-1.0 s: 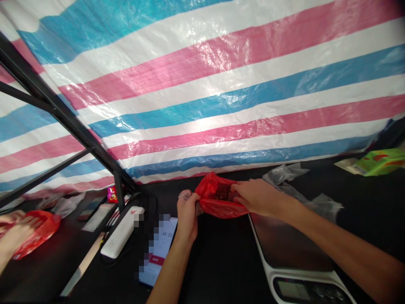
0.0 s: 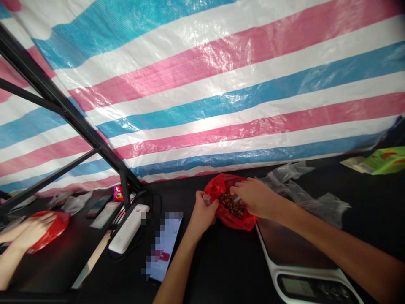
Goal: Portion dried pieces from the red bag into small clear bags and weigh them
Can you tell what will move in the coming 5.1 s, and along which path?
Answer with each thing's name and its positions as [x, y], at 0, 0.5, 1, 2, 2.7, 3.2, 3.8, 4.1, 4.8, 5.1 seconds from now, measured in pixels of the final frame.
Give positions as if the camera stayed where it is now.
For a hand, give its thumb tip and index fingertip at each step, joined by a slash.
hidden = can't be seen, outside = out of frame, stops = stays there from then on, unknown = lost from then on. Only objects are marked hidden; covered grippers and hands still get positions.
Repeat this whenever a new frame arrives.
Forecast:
small clear scoop cup: [235, 200] [234, 200] [231, 201] [229, 204] [231, 198] [227, 193] [221, 200] [221, 200] [229, 188] [229, 205]
small clear zip bag: [207, 199] [206, 199] [205, 199] [203, 197] [200, 195] [215, 200] [219, 206] [219, 206] [213, 203] [213, 202]
right hand: [244, 202]/[234, 198] [240, 203]/[232, 199] [234, 204]/[228, 200] [231, 207]/[226, 202] [233, 200]/[226, 198] [231, 195]/[226, 196] [226, 205]/[212, 196] [229, 202]/[208, 197] [242, 201]/[231, 202] [231, 210]/[224, 205]

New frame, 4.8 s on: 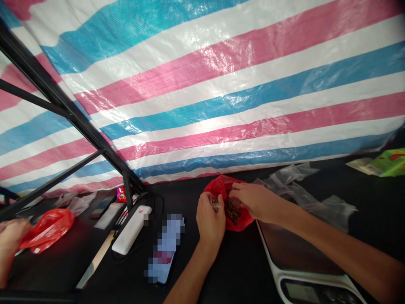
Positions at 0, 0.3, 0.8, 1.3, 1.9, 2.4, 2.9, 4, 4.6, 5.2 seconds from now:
small clear scoop cup: [230, 189] [230, 206] [232, 198] hidden hidden hidden hidden hidden hidden hidden
small clear zip bag: [215, 204] [214, 203] [207, 202] [212, 204] [283, 214] [286, 230] [285, 232] [244, 215] stops
left hand: [219, 196]/[215, 198] [221, 195]/[218, 199] [214, 194]/[205, 192] [224, 202]/[211, 192] [251, 227]/[250, 209] [249, 220]/[240, 198] [231, 204]/[238, 204] [243, 212]/[246, 208] [239, 210]/[246, 209] [239, 209]/[244, 212]
right hand: [243, 202]/[232, 203] [233, 211]/[226, 206] [236, 203]/[224, 195] [222, 208]/[221, 211] [264, 193]/[266, 195] [271, 194]/[268, 199] [264, 208]/[258, 207] [251, 209]/[245, 196] stops

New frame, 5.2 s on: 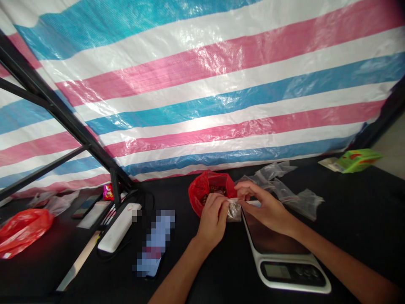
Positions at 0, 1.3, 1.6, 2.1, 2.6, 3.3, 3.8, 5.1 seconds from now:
small clear zip bag: [234, 210] [235, 210] [236, 211] [237, 212] [238, 209] [243, 184] [240, 175] [240, 175]
small clear zip bag: hidden hidden hidden [262, 183] [262, 183] [261, 183] [261, 183] [196, 193]
left hand: [227, 203]/[232, 205] [231, 207]/[233, 207] [232, 206]/[234, 207] [233, 210]/[236, 209] [232, 211]/[236, 204] [222, 205]/[227, 196] [223, 206]/[230, 200] [200, 189]/[194, 186]
right hand: [238, 200]/[235, 190] [238, 202]/[234, 193] [238, 203]/[233, 193] [237, 206]/[231, 194] [241, 204]/[232, 193] [249, 196]/[241, 195] [269, 186]/[258, 182] [236, 191]/[229, 193]

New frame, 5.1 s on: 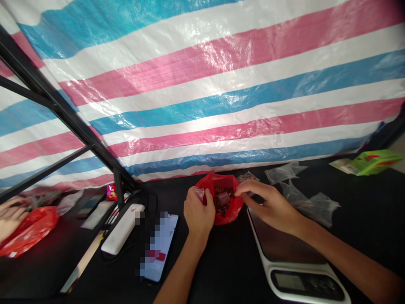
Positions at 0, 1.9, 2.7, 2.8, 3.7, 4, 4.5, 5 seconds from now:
small clear scoop cup: [223, 199] [222, 193] [222, 195] [219, 195] [227, 197] [226, 194] [223, 190] [221, 185]
small clear zip bag: [200, 195] hidden [216, 205] [215, 206] [228, 222] [225, 221] [216, 209] [210, 199]
right hand: [242, 194]/[235, 196] [224, 198]/[217, 196] [228, 199]/[216, 196] [228, 197]/[212, 196] [235, 199]/[223, 200] [230, 201]/[220, 202] [232, 204]/[225, 208] [226, 189]/[216, 185]

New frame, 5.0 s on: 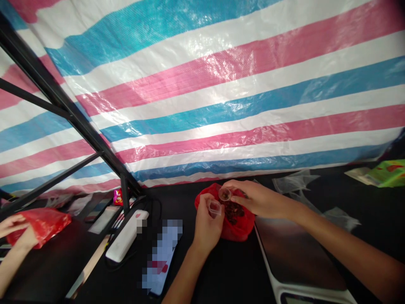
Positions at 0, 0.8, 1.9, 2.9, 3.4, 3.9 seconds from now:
red plastic bag of dried pieces: [229, 213] [229, 213] [221, 213] [226, 214] [227, 216] [224, 219]
small clear scoop cup: [225, 194] [227, 204] [230, 213] [231, 203] [231, 208] [228, 218]
small clear zip bag: [214, 209] [202, 208] [216, 216] [204, 206] [209, 226] [211, 225]
left hand: [222, 205]/[216, 201] [209, 200]/[204, 195] [217, 221]/[222, 216] [211, 203]/[207, 198] [212, 199]/[215, 199] [208, 201]/[209, 201]
right hand: [230, 200]/[220, 194] [231, 204]/[221, 199] [234, 218]/[227, 215] [235, 207]/[229, 202] [237, 208]/[228, 202] [231, 222]/[224, 216]

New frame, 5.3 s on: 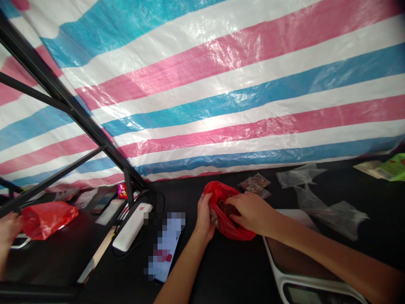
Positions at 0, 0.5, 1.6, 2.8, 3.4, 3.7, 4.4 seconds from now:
small clear scoop cup: [230, 209] [230, 190] [224, 199] [222, 206] [225, 207] [228, 197] [233, 201]
small clear zip bag: [213, 217] [202, 196] [219, 206] [220, 209] [222, 211] [224, 210] [214, 207]
left hand: [214, 192]/[214, 193] [209, 190]/[199, 181] [228, 207]/[223, 193] [231, 205]/[228, 197] [233, 205]/[231, 200] [234, 206]/[231, 198] [220, 197]/[221, 196]
right hand: [231, 215]/[227, 209] [233, 195]/[228, 190] [228, 207]/[223, 203] [230, 209]/[213, 211] [234, 207]/[217, 210] [229, 195]/[222, 191] [241, 200]/[229, 196]

